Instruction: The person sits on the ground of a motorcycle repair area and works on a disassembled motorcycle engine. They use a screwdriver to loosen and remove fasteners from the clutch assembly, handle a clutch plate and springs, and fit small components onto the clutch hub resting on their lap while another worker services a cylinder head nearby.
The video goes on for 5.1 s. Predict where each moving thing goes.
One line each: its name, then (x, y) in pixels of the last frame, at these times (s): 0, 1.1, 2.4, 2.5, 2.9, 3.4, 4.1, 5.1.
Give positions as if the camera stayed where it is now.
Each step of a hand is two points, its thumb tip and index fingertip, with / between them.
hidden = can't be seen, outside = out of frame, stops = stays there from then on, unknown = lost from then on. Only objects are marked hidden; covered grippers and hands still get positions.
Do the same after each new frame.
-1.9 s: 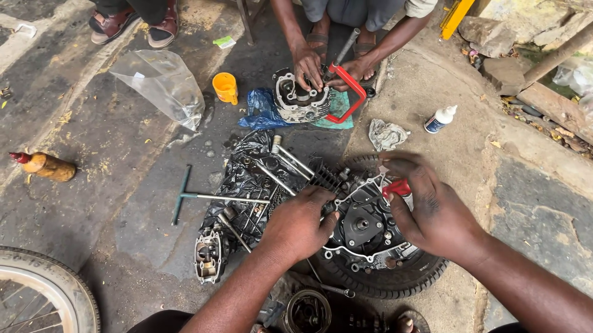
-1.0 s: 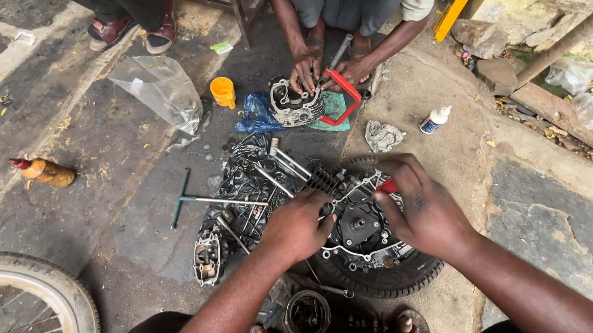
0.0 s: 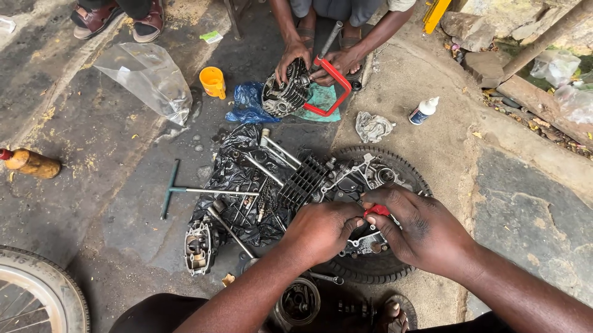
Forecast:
red-handled screwdriver: (374, 212) (367, 212) (356, 218) (367, 212) (363, 218) (361, 217) (365, 210) (363, 219)
left hand: (364, 223)/(362, 216) (360, 226)/(360, 210) (351, 224)/(351, 221) (352, 223)/(354, 217) (350, 227)/(355, 219) (346, 228)/(350, 225) (350, 227)/(352, 221) (346, 228)/(352, 220)
right hand: (373, 222)/(370, 200) (366, 232)/(360, 194) (363, 234)/(350, 189) (361, 231)/(352, 185) (355, 232)/(349, 184) (355, 232)/(343, 188) (356, 221)/(354, 193) (354, 229)/(351, 200)

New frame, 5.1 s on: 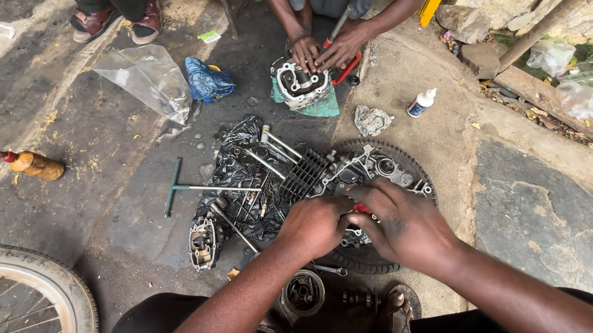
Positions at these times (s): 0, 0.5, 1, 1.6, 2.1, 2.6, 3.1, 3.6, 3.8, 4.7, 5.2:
red-handled screwdriver: (360, 209) (357, 208) (389, 193) (417, 183) (419, 176) (411, 168) (401, 158) (394, 167) (391, 179) (388, 173) (385, 175)
left hand: (344, 220)/(350, 212) (343, 220)/(349, 211) (344, 214)/(346, 198) (353, 205)/(364, 189) (352, 208)/(359, 188) (377, 196)/(373, 181) (374, 188)/(371, 183) (377, 194)/(376, 190) (370, 195)/(369, 192) (374, 197)/(374, 194) (366, 194)/(368, 193)
right hand: (352, 219)/(348, 191) (368, 211)/(357, 189) (385, 207)/(381, 187) (417, 190)/(415, 178) (400, 182)/(409, 156) (385, 179)/(388, 157) (391, 182)/(389, 156) (384, 184)/(402, 169) (384, 192)/(388, 165) (373, 192)/(396, 172) (384, 188)/(387, 168)

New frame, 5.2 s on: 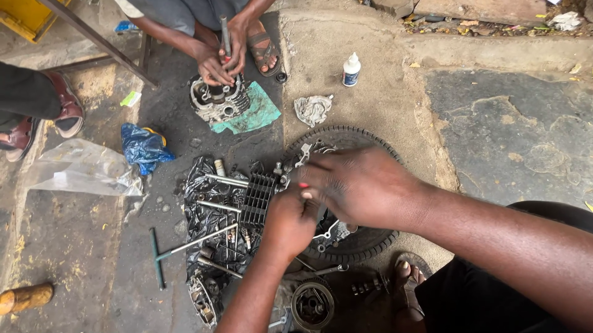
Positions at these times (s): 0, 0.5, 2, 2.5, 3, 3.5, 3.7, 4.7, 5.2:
red-handled screwdriver: (304, 186) (309, 179) hidden (334, 179) (318, 226) (319, 224) (310, 243) (309, 229) (309, 223)
left hand: (317, 197)/(318, 195) (322, 199)/(318, 195) (213, 216)/(218, 205) (235, 217)/(228, 209) (242, 221)/(234, 209) (243, 223)/(235, 210) (246, 224)/(238, 210) (313, 234)/(305, 224) (308, 237)/(303, 218)
right hand: (306, 200)/(305, 177) (302, 194)/(319, 173) (327, 179)/(318, 170) (330, 167)/(328, 146) (319, 214)/(305, 193) (314, 216)/(302, 194) (309, 233)/(289, 219) (310, 222)/(288, 206) (323, 211)/(298, 191)

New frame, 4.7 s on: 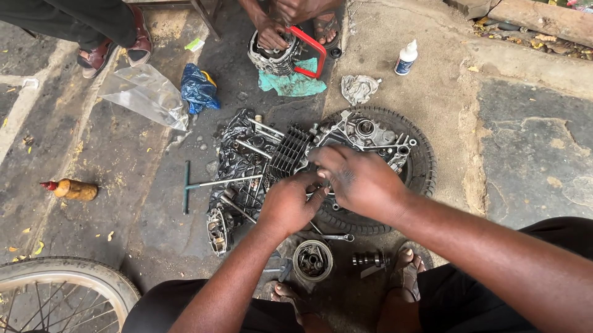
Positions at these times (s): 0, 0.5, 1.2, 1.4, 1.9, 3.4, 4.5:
red-handled screwdriver: (327, 166) (328, 163) (336, 128) (334, 126) (322, 123) (340, 284) (340, 284)
round metal clutch hub: (312, 260) (312, 260) (312, 260) (312, 260) (312, 260) (318, 269) (296, 241)
left hand: (326, 192)/(322, 183) (322, 194)/(321, 177) (312, 191)/(309, 173) (313, 191)/(309, 172) (312, 190)/(307, 171) (274, 197)/(267, 176) (238, 185)/(227, 171)
right hand: (327, 175)/(312, 156) (342, 171)/(324, 146) (340, 133)/(337, 109) (338, 134)/(334, 111) (329, 130)/(316, 117) (319, 260)/(325, 244) (299, 233)/(304, 220)

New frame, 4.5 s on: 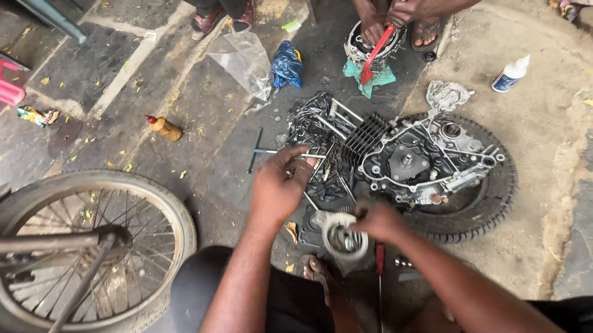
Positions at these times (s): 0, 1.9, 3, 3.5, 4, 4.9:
round metal clutch hub: (345, 238) outside outside outside outside outside
left hand: (314, 166)/(305, 151) outside outside/(271, 320) (288, 332)/(281, 318) outside/(283, 321) (288, 323)/(291, 321)
right hand: (352, 230)/(359, 220) (474, 235)/(486, 243) outside outside outside outside

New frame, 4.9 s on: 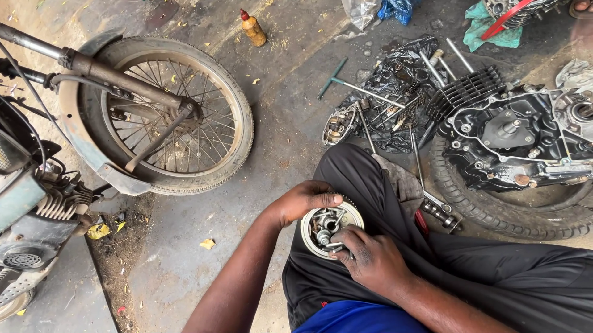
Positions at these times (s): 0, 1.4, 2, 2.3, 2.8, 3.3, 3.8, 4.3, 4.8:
round metal clutch hub: (332, 228) (320, 223) (317, 225) (317, 228) (322, 222) stops
bunch of long steel bolts: hidden (331, 253) (346, 246) (382, 228) (391, 221) (293, 202) (280, 204) (289, 211) hidden
silver flanged nut: (323, 237) (323, 237) (323, 237) (323, 237) (323, 237) (327, 229) (331, 221) (336, 213) (280, 215)
left hand: (342, 199)/(337, 205) (340, 199)/(342, 210) (344, 205)/(342, 216) (347, 208)/(344, 219) (343, 207)/(328, 221) (280, 185)/(308, 178) (267, 187)/(286, 191) (285, 185)/(301, 196) (279, 189)/(283, 202)
right hand: (334, 256)/(337, 241) (341, 263)/(343, 250) (351, 257)/(350, 248) (385, 229)/(375, 240) (405, 214)/(386, 212) (297, 209)/(289, 193) (331, 250)/(322, 238) (332, 223)/(331, 207) (320, 255)/(324, 232)

